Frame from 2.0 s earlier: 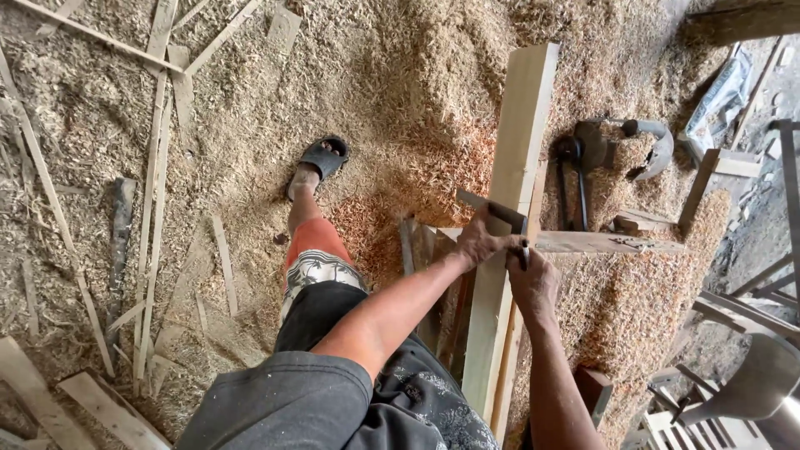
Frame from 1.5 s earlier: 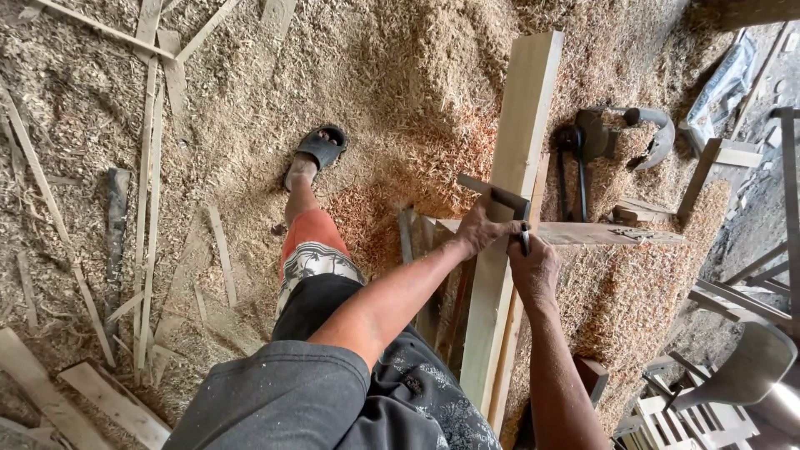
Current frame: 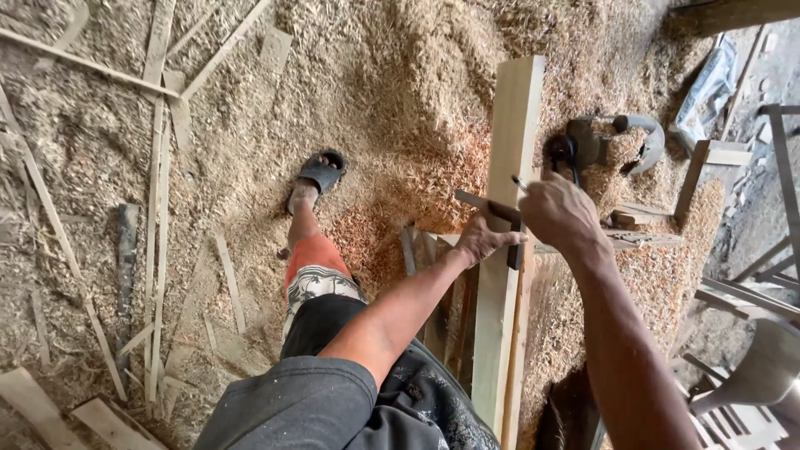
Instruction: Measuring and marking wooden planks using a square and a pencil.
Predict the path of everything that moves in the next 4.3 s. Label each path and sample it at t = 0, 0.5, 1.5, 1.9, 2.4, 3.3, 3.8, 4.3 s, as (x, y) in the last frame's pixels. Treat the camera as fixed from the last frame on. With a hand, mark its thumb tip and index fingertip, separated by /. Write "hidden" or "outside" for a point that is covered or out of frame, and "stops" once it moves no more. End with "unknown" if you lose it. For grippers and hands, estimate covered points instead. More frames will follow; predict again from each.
metal try square with dark handle: (502, 212) (469, 245) (570, 257) (558, 221) (557, 219) (550, 217) stops
thin pencil: (519, 184) (500, 270) hidden hidden hidden (597, 295) (551, 205) (532, 199)
left hand: (523, 238)/(510, 211) (439, 249)/(428, 253) (563, 310)/(591, 301) (560, 276)/(577, 266) (562, 267)/(577, 264) (558, 264)/(561, 262) stops
right hand: (515, 204)/(533, 215) (506, 293)/(511, 291) (542, 306)/(549, 303) (526, 286)/(530, 283) (532, 283)/(537, 275) (595, 281)/(580, 278) (551, 207)/(543, 205) (525, 200)/(526, 199)

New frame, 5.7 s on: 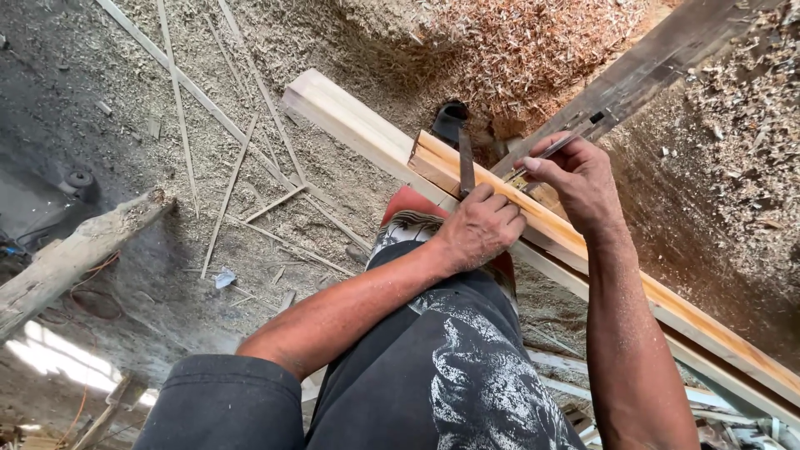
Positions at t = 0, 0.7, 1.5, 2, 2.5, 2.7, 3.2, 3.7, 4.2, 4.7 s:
metal try square with dark handle: (466, 169) (466, 185) (466, 167) (486, 238) outside outside outside (559, 448) outside outside
thin pencil: (556, 146) (478, 134) (530, 143) (610, 350) (501, 373) (498, 385) hidden hidden hidden outside
left hand: (510, 224)/(507, 220) (510, 224)/(508, 220) (499, 226)/(503, 218) (492, 235)/(504, 230) outside outside outside (560, 447)/(567, 444) outside outside
right hand: (532, 159)/(536, 151) (467, 145)/(468, 141) (506, 161)/(501, 159) (590, 348)/(574, 336) (497, 370)/(496, 361) (493, 381)/(493, 372) unknown

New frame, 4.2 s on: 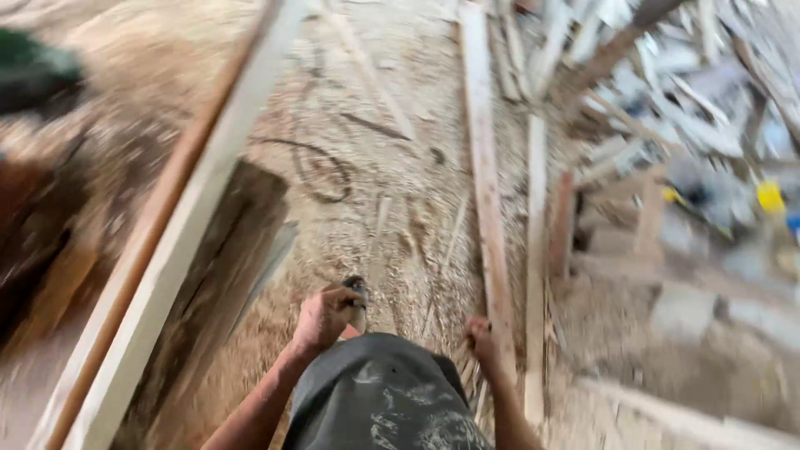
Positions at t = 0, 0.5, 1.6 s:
metal try square with dark handle: (355, 297) (481, 258) (650, 275)
thin pencil: hidden (514, 271) (543, 226)
left hand: (354, 312)/(360, 302) (461, 236)/(455, 228) (548, 232)/(546, 226)
right hand: (471, 331)/(465, 327) (501, 272)/(497, 272) (636, 270)/(634, 273)

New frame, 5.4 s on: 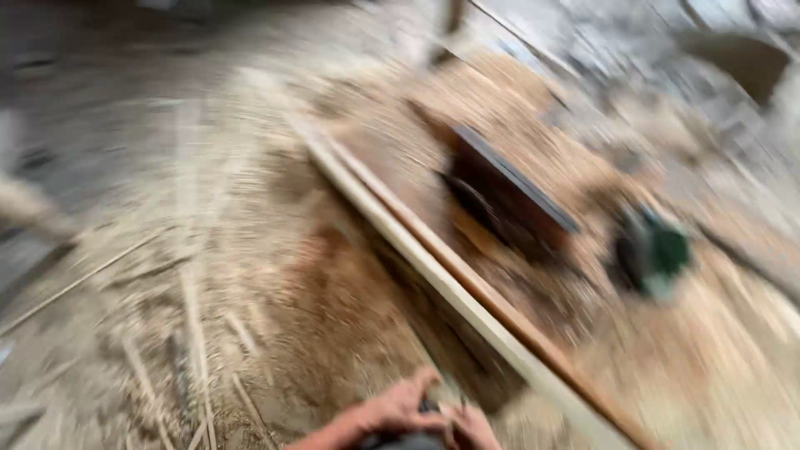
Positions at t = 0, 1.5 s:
black tape measure: (429, 408) (561, 348)
left hand: (440, 420)/(436, 373) (459, 314)/(469, 322)
right hand: (444, 402)/(442, 402) outside

